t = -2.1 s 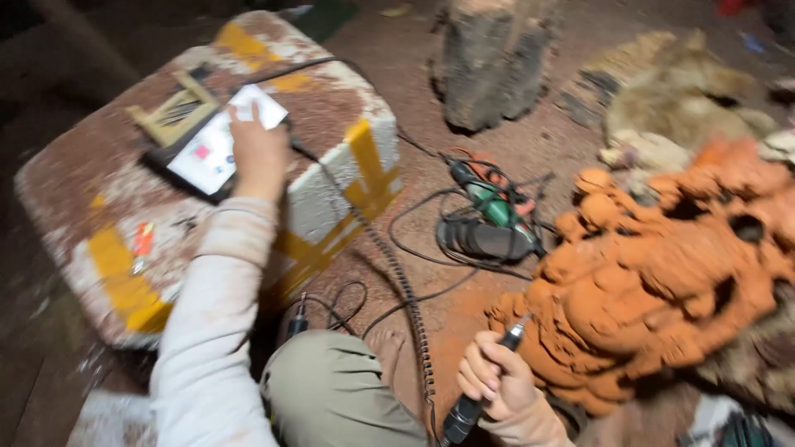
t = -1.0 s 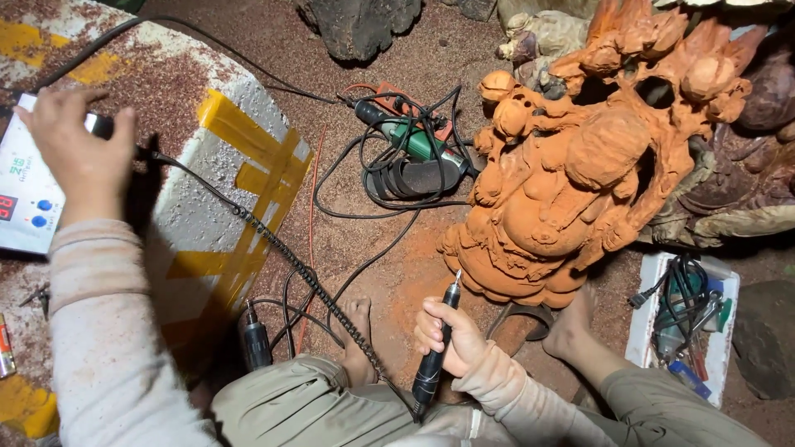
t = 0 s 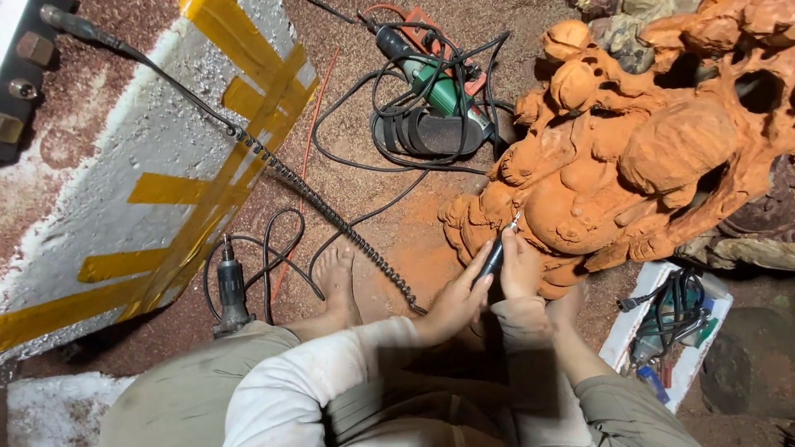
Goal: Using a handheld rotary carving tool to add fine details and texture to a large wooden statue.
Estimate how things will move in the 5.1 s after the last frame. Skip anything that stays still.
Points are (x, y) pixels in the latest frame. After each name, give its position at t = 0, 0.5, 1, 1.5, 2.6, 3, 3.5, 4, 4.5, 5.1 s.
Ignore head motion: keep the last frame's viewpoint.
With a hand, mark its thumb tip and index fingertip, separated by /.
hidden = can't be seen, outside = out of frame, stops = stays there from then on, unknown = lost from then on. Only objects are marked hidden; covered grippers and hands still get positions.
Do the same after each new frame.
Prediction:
black rotary carving handpiece with coiled cord: (489, 264) (489, 258) (491, 255) (490, 255) (488, 255) (485, 257) (481, 256) stops
left hand: (486, 278)/(489, 244) (492, 265)/(496, 232) (488, 266)/(492, 232) (488, 263)/(492, 231) (489, 264)/(491, 231) (483, 266)/(486, 235) (475, 267)/(481, 236) stops
right hand: (572, 267)/(556, 279) (509, 220)/(496, 241) (512, 223)/(502, 241) (512, 225)/(505, 241) (511, 225)/(503, 242) (506, 228)/(501, 245) (503, 231)/(498, 251) (501, 228)/(497, 245) stops

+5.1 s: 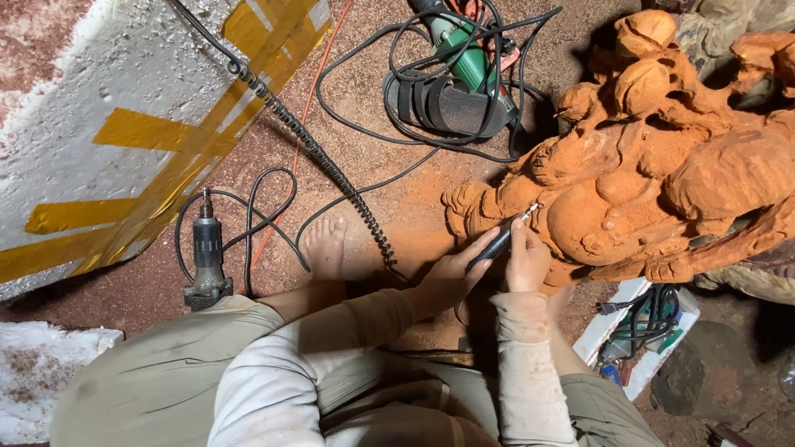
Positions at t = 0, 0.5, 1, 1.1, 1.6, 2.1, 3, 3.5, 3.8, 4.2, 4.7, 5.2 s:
black rotary carving handpiece with coiled cord: (492, 247) (494, 248) (493, 247) (488, 243) (492, 248) (495, 249) (478, 223) (480, 218) (479, 235) (484, 237) (488, 236) (493, 238)
left hand: (490, 264)/(498, 230) (495, 263)/(504, 230) (489, 265)/(500, 229) (486, 260)/(500, 226) (497, 259)/(505, 220) (498, 265)/(505, 225) (478, 234)/(498, 209) (479, 230)/(499, 203) (479, 252)/(493, 217) (486, 254)/(499, 219) (493, 250)/(504, 216) (492, 254)/(505, 222)
right hand: (518, 224)/(507, 238) (518, 222)/(509, 233) (519, 224)/(509, 235) (513, 221)/(507, 235) (518, 212)/(491, 219) (519, 215)/(494, 220) (514, 208)/(488, 202) (513, 205)/(492, 204) (506, 214)/(492, 231) (515, 212)/(499, 225) (518, 211)/(503, 221) (526, 214)/(511, 226)

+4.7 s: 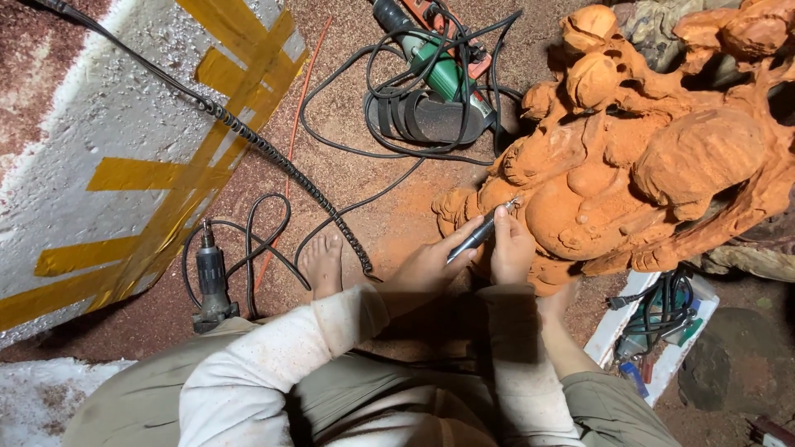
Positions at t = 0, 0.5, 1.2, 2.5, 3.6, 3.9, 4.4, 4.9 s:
black rotary carving handpiece with coiled cord: (475, 238) (478, 240) (483, 237) (490, 226) (495, 232) (493, 234) (494, 234) (497, 240)
left hand: (476, 253)/(485, 218) (475, 257)/(486, 223) (482, 254)/(491, 220) (482, 242)/(498, 208) (493, 248)/(503, 212) (493, 250)/(501, 213) (490, 254)/(499, 214) (505, 253)/(511, 214)
right hand: (504, 210)/(492, 222) (510, 212)/(497, 227) (513, 208)/(498, 221) (521, 202)/(505, 215) (524, 207)/(506, 210) (521, 208)/(504, 213) (520, 211)/(506, 216) (535, 213)/(504, 215)

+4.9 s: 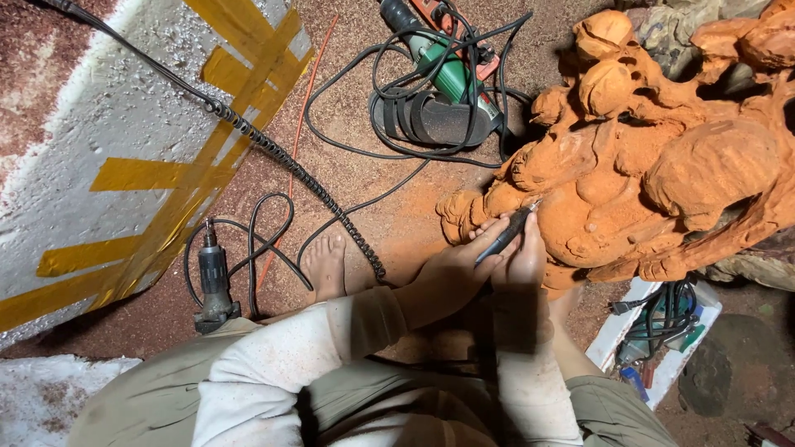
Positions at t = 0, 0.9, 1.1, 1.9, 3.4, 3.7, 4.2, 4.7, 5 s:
left hand: (509, 255)/(515, 216) (511, 253)/(516, 209) (507, 254)/(513, 208) (493, 253)/(509, 214) (476, 253)/(497, 214) (499, 254)/(509, 215) stops
right hand: (539, 214)/(507, 216) (537, 210)/(505, 216) (533, 211)/(503, 217) (533, 211)/(505, 209) (521, 217)/(512, 211) (531, 209)/(509, 218) (538, 213)/(510, 217) stops

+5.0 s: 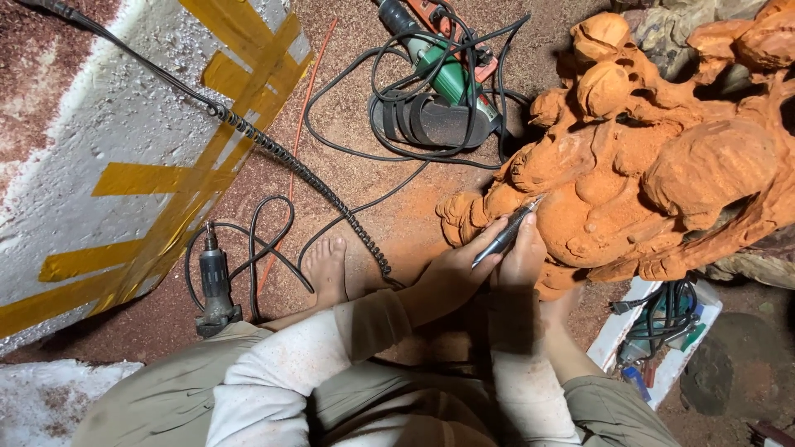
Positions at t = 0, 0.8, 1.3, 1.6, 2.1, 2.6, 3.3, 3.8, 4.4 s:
black rotary carving handpiece with coiled cord: (498, 241) (499, 241) (494, 233) (501, 234) (497, 241) (483, 245) (482, 247) (485, 258) (491, 255)
left hand: (502, 257)/(510, 216) (507, 255)/(516, 215) (492, 251)/(509, 213) (502, 251)/(513, 217) (500, 259)/(513, 217) (484, 263)/(494, 226) (478, 266)/(493, 227) (490, 272)/(495, 233) (494, 268)/(502, 232)
right hand: (538, 215)/(511, 218) (539, 214)/(512, 215) (531, 210)/(510, 211) (534, 209)/(512, 211) (529, 214)/(507, 217) (510, 221)/(499, 226) (508, 221)/(492, 225) (506, 226)/(492, 233) (517, 225)/(504, 232)

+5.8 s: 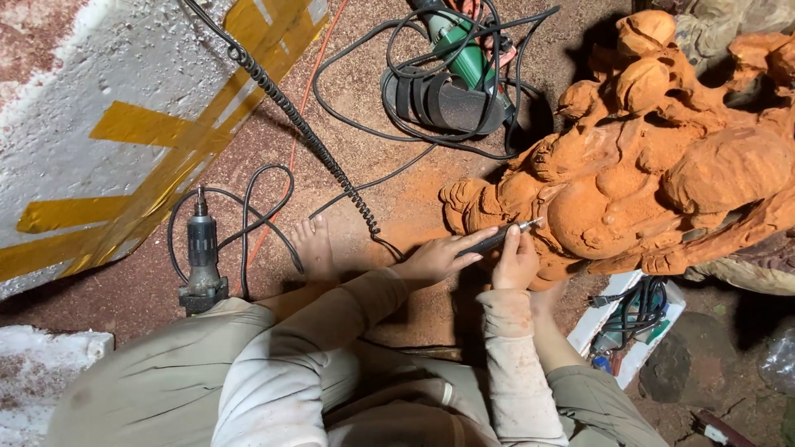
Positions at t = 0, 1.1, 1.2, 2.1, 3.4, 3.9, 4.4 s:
left hand: (477, 258)/(493, 231) (476, 254)/(492, 227) (478, 254)/(493, 226) (481, 253)/(495, 224) (496, 259)/(504, 224) (497, 262)/(503, 227) (495, 269)/(504, 234)

